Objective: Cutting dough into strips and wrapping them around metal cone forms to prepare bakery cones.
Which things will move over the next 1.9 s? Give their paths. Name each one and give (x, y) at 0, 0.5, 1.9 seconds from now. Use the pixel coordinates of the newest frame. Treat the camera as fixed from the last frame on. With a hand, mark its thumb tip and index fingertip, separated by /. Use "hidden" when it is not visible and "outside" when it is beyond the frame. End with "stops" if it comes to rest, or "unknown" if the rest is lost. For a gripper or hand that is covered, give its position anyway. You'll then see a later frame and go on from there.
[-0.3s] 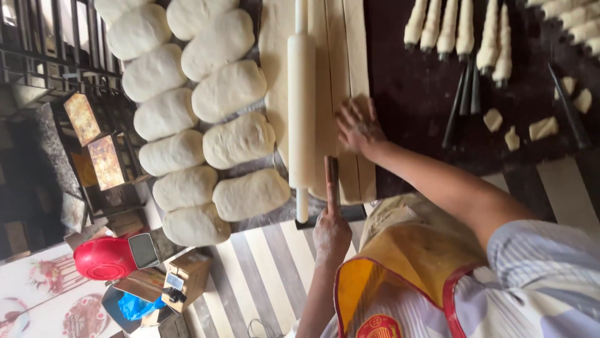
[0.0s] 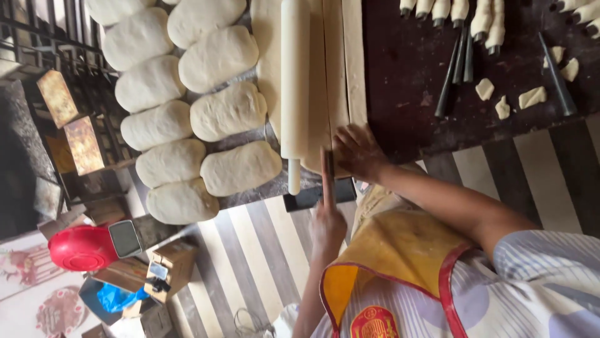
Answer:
dough scraper with wooden handle: (328, 178) (339, 192) (428, 136)
white rolling pin: (294, 79) (294, 79) (300, 105)
left hand: (334, 214)/(322, 183) (338, 224)/(316, 198) (312, 192)/(309, 189)
right hand: (337, 172)/(333, 144) (351, 174)/(350, 148) (324, 176)/(317, 139)

